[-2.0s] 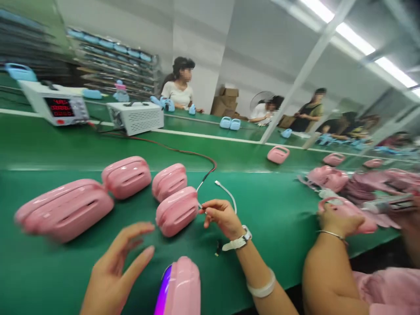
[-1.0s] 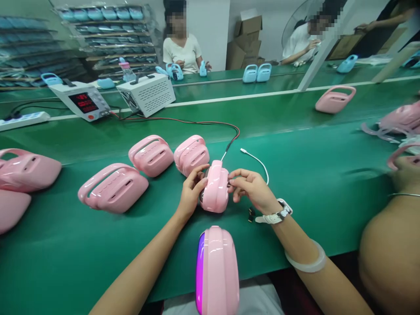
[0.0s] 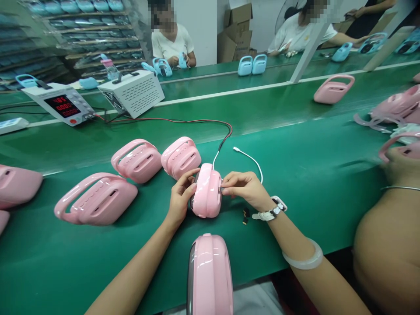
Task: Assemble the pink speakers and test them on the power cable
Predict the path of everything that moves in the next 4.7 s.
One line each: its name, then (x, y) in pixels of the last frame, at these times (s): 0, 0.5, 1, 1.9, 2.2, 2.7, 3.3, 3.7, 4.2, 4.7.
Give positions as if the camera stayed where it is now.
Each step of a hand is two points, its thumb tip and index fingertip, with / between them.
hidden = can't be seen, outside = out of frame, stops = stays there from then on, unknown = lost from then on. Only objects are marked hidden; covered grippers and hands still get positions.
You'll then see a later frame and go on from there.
pink speaker with handle: (207, 191) (205, 196) (206, 197) (205, 199) (205, 198) (206, 197) (212, 203) (204, 205) (200, 203) (192, 203)
left hand: (197, 183)/(199, 172) (198, 188)/(196, 176) (202, 186)/(200, 177) (203, 188)/(201, 175) (204, 187)/(204, 172) (205, 186)/(205, 171) (212, 185)/(211, 170) (207, 186)/(208, 171) (197, 181)/(165, 164) (188, 179)/(152, 162)
right hand: (221, 195)/(223, 189) (218, 201)/(224, 195) (217, 201)/(220, 196) (217, 200)/(225, 185) (216, 198)/(226, 185) (215, 199)/(226, 184) (231, 204)/(231, 192) (246, 212)/(243, 209) (211, 160)/(217, 158) (187, 169)/(194, 164)

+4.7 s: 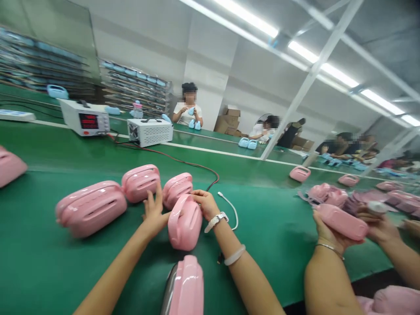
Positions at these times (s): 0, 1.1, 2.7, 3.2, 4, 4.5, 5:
pink speaker with handle: (92, 208) (92, 208) (92, 208) (92, 208) (92, 208) (98, 209) (95, 244)
pink speaker with handle: (177, 189) (181, 192) stops
left hand: (182, 207)/(156, 186) (185, 217)/(169, 192) unknown
right hand: (188, 197)/(192, 195) (185, 195)/(194, 194) (190, 192)/(195, 193) (189, 192)/(197, 195) (210, 198)/(215, 200) (224, 260)/(223, 260) (224, 263)/(228, 261)

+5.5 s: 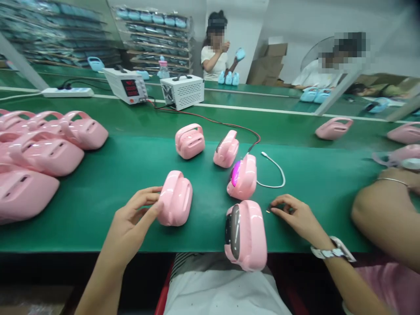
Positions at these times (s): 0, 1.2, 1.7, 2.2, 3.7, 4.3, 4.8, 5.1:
small black USB drive: (272, 208) (190, 193) hidden hidden hidden hidden hidden hidden
left hand: (161, 201)/(164, 204) (172, 194)/(176, 178) (171, 191)/(176, 177) (166, 188)/(174, 177) (177, 187)/(163, 157) (173, 187)/(170, 160) (171, 191)/(173, 168) (172, 192)/(175, 170)
right hand: (271, 206)/(272, 208) (178, 204)/(193, 190) (180, 203)/(192, 194) (174, 205)/(190, 195) (270, 208)/(264, 205) (236, 154)/(236, 155) (194, 151)/(195, 146) (187, 150)/(198, 142)

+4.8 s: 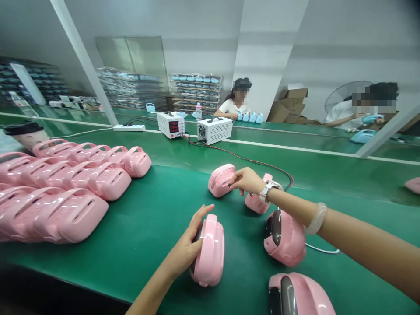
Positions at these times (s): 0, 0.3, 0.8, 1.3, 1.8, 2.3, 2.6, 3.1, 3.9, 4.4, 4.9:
pink speaker with handle: (222, 180) (222, 180) (222, 180) (220, 179) (210, 189) (208, 188) (208, 189) (207, 191) (199, 194) stops
left hand: (209, 235)/(211, 207) (210, 236)/(212, 208) (211, 237)/(213, 208) (225, 194)/(213, 174) (213, 205)/(203, 183) (211, 204)/(202, 183) (211, 205)/(202, 184) (210, 208)/(203, 183) (200, 186)/(204, 181) (197, 185)/(198, 182) (196, 183)/(199, 184)

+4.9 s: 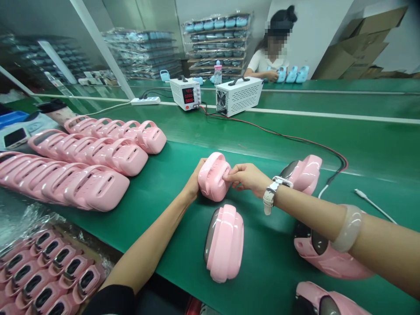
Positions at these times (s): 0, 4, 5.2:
pink speaker with handle: (224, 243) hidden (245, 219)
pink speaker with handle: (215, 177) (220, 169) (220, 169)
pink speaker with handle: (331, 302) (331, 302) outside
right hand: (220, 179)/(231, 177) outside outside/(377, 308)

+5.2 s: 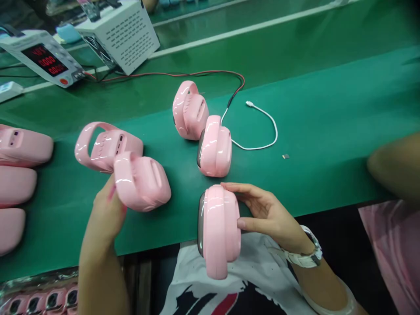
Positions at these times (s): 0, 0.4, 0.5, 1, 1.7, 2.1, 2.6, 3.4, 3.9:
pink speaker with handle: (142, 182) (135, 187) stops
left hand: (131, 180)/(135, 175) (195, 221)/(148, 180) (222, 220)/(197, 179) (227, 219)/(204, 178) (226, 223)/(199, 180) (179, 166)/(176, 152) (215, 134)/(212, 125) (214, 132)/(210, 126) (210, 138)/(209, 128)
right hand: (233, 224)/(225, 188) (234, 223)/(226, 187) (234, 223)/(226, 187) (234, 223)/(224, 190) (239, 219)/(246, 224) (256, 150)/(253, 141) (227, 146)/(223, 131) (233, 138)/(232, 135) (247, 153)/(254, 155)

